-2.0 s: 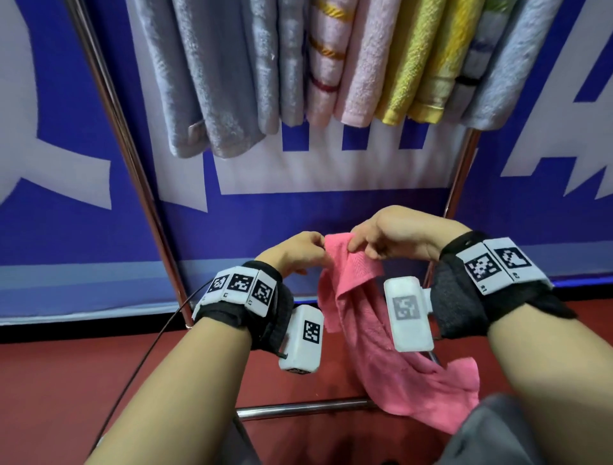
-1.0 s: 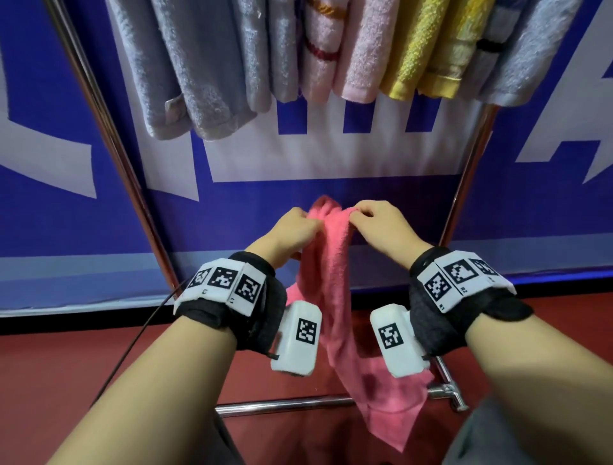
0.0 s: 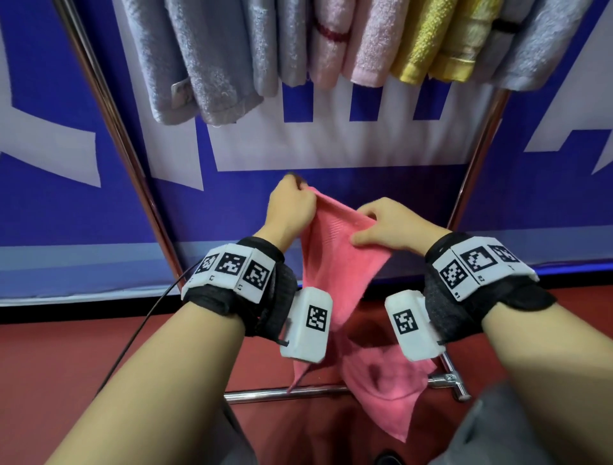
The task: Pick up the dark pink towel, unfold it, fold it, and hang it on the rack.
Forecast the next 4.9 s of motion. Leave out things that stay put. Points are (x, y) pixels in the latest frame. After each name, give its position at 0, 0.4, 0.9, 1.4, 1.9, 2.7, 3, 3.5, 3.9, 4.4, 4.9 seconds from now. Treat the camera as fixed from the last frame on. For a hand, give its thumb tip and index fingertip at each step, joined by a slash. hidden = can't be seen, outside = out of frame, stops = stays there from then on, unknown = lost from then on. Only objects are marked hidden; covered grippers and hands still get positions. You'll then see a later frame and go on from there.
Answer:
dark pink towel: (342, 307) (353, 312) (344, 314) (340, 284) (344, 277) (356, 282) (359, 284) (355, 269) (361, 223) (357, 261) (366, 298)
left hand: (303, 190)/(311, 188) (331, 210)/(335, 209) (348, 199)/(345, 205) (266, 151)/(274, 163) (223, 164)/(230, 170) (236, 185)/(248, 180) (223, 180)/(232, 174) (152, 118)/(153, 105) outside outside (332, 52)/(361, 47)
right hand: (351, 241)/(349, 231) (378, 205)/(358, 203) (344, 204)/(353, 207) (401, 232)/(395, 235) (443, 204)/(434, 200) (480, 177)/(480, 176) (490, 175)/(489, 174) (530, 116)/(531, 115) outside outside (429, 10)/(418, 29)

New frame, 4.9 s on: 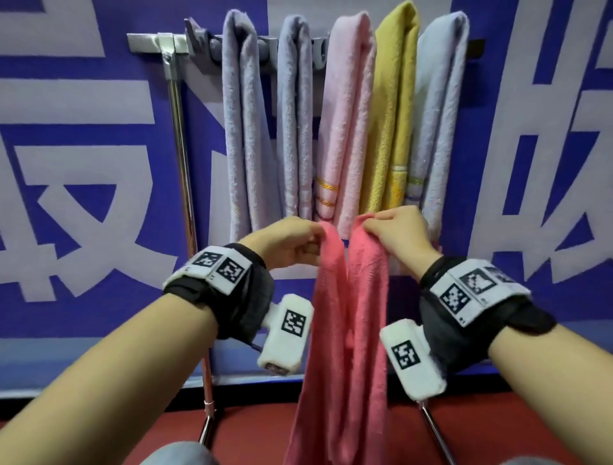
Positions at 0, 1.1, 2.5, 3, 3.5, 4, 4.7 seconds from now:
dark pink towel: (345, 355) (344, 370) (350, 325) (338, 270) (331, 311) (341, 317) (360, 319)
left hand: (323, 237)/(333, 240) (336, 259)/(350, 259) (302, 170)/(311, 157) (297, 91)/(300, 78) (298, 120)/(291, 99) (287, 153)/(290, 163) (302, 188)/(312, 198)
right hand: (361, 221)/(358, 227) (354, 255)/(350, 265) (407, 164)/(406, 166) (409, 121)/(419, 114) (391, 137)/(395, 136) (401, 161)/(397, 159) (387, 185)/(376, 177)

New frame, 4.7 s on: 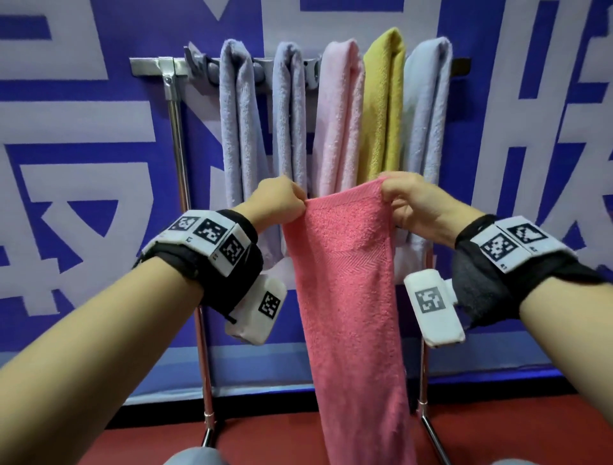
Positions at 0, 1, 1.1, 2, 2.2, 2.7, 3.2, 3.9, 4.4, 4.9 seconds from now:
dark pink towel: (352, 331) (343, 349) (344, 349) (344, 365) (355, 360) (343, 330) (316, 336) (319, 322) (319, 347) (312, 333)
left hand: (297, 204)/(307, 214) (322, 228)/(331, 205) (321, 226)/(335, 204) (311, 213)/(321, 225) (327, 211)/(318, 223) (317, 157)/(317, 162) (287, 155)/(297, 157) (302, 172)/(307, 170) (321, 189)/(322, 182) (310, 175)/(317, 167)
right hand: (376, 202)/(365, 195) (353, 236)/(348, 232) (353, 232)/(348, 227) (361, 231)/(361, 226) (371, 229)/(377, 223) (362, 181)/(360, 174) (337, 180)/(343, 175) (331, 190)/(329, 185) (334, 224)/(337, 217) (333, 322)/(337, 315)

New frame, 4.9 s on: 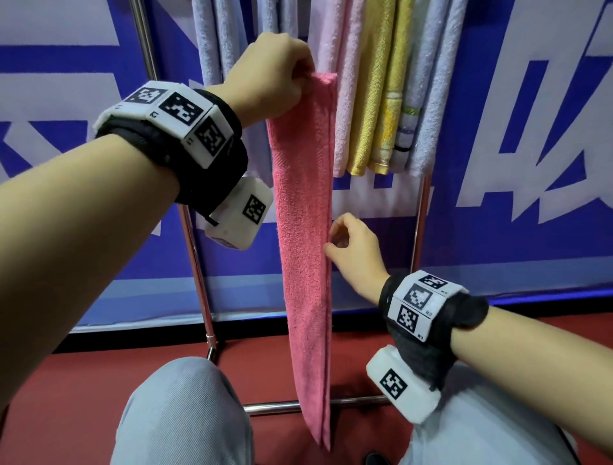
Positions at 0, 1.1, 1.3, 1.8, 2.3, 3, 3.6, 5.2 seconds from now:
dark pink towel: (305, 254) (299, 248) (291, 247) (293, 250) (294, 232) (299, 240) (278, 222) (247, 108)
left hand: (302, 75)/(311, 68) (281, 57)/(294, 57) (281, 55)/(294, 55) (272, 46)/(285, 45) (269, 35)/(289, 33) (260, 46)/(280, 45) (106, 82)/(89, 91) (182, 70)/(173, 66)
right hand: (326, 246)/(330, 238) (322, 265)/(321, 275) (302, 277)/(298, 278) (315, 271)/(310, 270) (314, 277)/(308, 267) (324, 276)/(320, 279) (331, 232)/(337, 229) (248, 55)/(248, 53)

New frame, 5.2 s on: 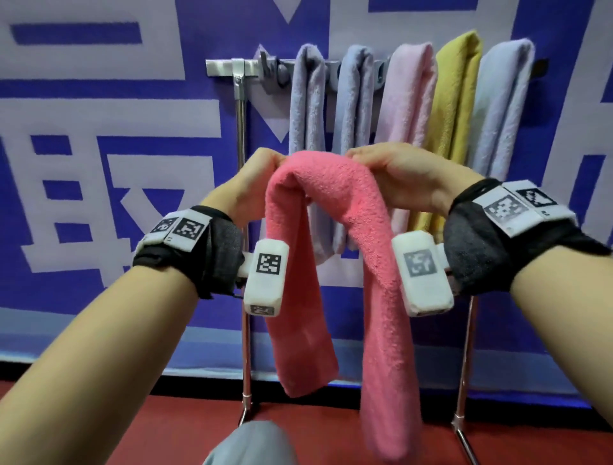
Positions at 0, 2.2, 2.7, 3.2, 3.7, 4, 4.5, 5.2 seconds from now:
dark pink towel: (335, 206) (271, 175) (266, 170) (267, 170) (268, 168) (269, 172) (265, 158) (267, 158)
right hand: (340, 168)/(343, 169) (285, 106)/(277, 106) (285, 104)/(280, 101) (293, 108)/(287, 105) (284, 112)/(281, 113) (286, 106)/(280, 119) (274, 152)/(262, 152) (290, 227)/(275, 223)

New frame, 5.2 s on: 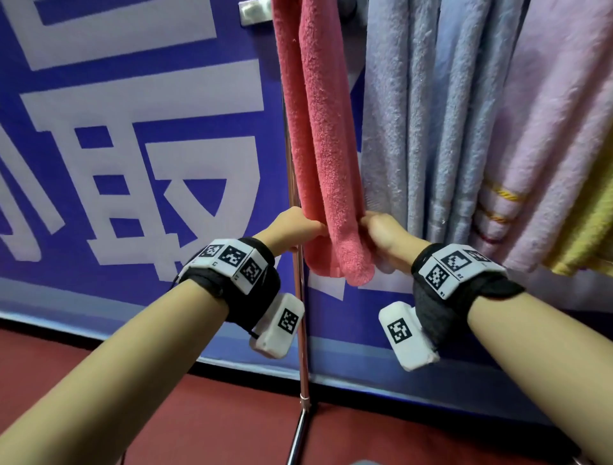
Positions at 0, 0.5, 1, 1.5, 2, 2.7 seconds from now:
dark pink towel: (324, 134) (319, 132) (319, 133) (317, 135) (316, 140) (317, 153)
left hand: (332, 229)/(325, 231) (334, 257)/(329, 249) (327, 270)/(341, 263) (303, 17)/outside outside outside
right hand: (356, 229)/(336, 225) (351, 236)/(341, 227) (345, 239)/(342, 232) (302, 85)/(312, 61) (304, 80)/(343, 49) (271, 108)/(313, 98)

